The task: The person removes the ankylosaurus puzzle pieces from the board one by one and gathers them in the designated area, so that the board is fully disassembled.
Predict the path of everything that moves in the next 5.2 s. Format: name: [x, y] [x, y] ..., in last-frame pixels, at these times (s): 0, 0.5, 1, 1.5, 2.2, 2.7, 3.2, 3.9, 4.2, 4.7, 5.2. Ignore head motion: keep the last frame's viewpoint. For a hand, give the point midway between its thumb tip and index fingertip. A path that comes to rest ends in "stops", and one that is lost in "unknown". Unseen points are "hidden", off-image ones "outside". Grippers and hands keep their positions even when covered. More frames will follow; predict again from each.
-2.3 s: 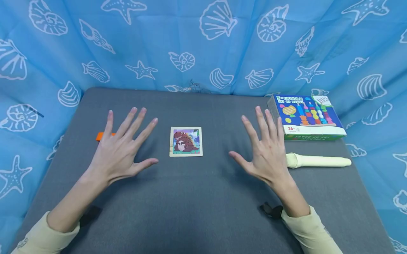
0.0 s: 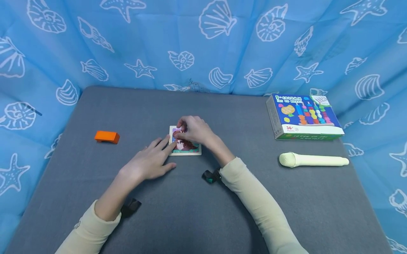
purple and brown corner puzzle piece: [177, 132] [177, 132] [176, 132] [177, 132] [177, 131] [175, 131] [184, 127] [208, 122] stops
right hand: [180, 133] [180, 133] [180, 132] [180, 133] [180, 132] [179, 130] [189, 126] [213, 120] [214, 120] [212, 120] [194, 127]

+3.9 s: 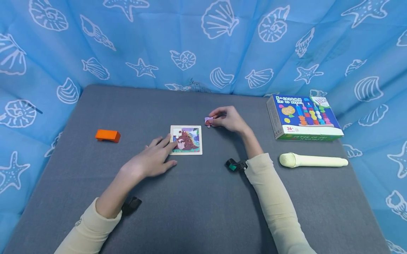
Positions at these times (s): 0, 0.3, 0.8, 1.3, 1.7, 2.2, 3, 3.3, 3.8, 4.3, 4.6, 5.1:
purple and brown edge puzzle piece: [186, 132] [186, 132] [186, 132] [186, 132] [186, 132] [186, 132] [186, 131] [187, 131] [185, 131] [193, 128] [205, 123] [220, 121]
right hand: [214, 119] [215, 119] [213, 120] [195, 127] [186, 131] [185, 133] [187, 131] [188, 130] [187, 130] [195, 127] [209, 123] [224, 120]

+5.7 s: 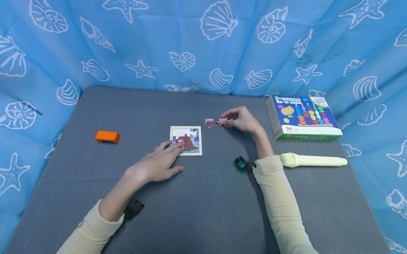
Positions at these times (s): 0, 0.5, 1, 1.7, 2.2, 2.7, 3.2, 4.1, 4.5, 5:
white, blue and green corner puzzle piece: [195, 133] [195, 133] [195, 133] [195, 133] [194, 133] [193, 133] [194, 131] [217, 128] [231, 124] [236, 124]
right hand: [227, 121] [227, 120] [221, 123] [200, 132] [196, 136] [196, 136] [197, 132] [221, 126] [237, 122] [241, 122]

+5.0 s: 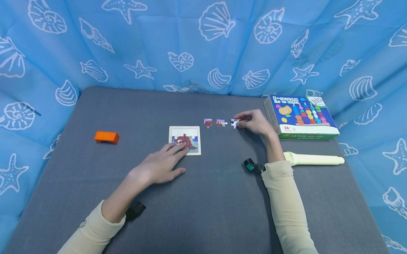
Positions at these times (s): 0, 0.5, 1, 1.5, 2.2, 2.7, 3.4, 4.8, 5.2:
blue and brown edge puzzle piece: [176, 140] [176, 140] [176, 140] [176, 140] [176, 140] [176, 140] [176, 140] [209, 135] [209, 135]
right hand: [240, 122] [241, 120] [235, 121] [218, 127] [190, 135] [180, 138] [179, 138] [214, 133] [214, 133]

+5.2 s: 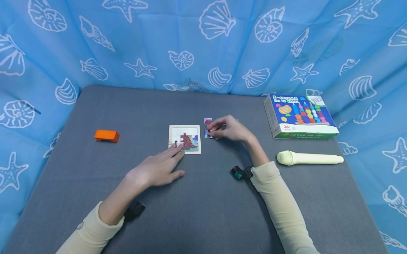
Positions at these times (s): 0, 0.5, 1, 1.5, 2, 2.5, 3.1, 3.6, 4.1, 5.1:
reddish-brown puzzle piece: [185, 139] [185, 139] [185, 139] [185, 139] [185, 139] [185, 139] [187, 137] [199, 137] [218, 134] [224, 134]
right hand: [214, 132] [214, 131] [211, 132] [201, 135] [190, 136] [188, 137] [191, 135] [204, 135] [223, 131] [230, 129]

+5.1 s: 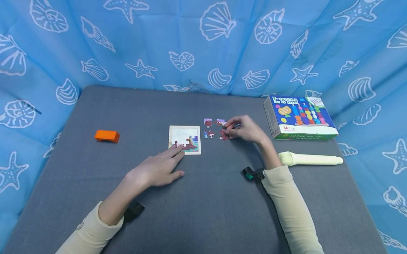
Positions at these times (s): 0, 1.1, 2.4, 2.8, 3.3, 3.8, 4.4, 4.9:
teal, blue and orange edge puzzle piece: [194, 140] [194, 140] [194, 139] [193, 139] [200, 139] [225, 136] [238, 135] [238, 135]
right hand: [230, 130] [209, 134] [196, 139] [196, 140] [204, 139] [228, 135] [241, 134] [241, 132]

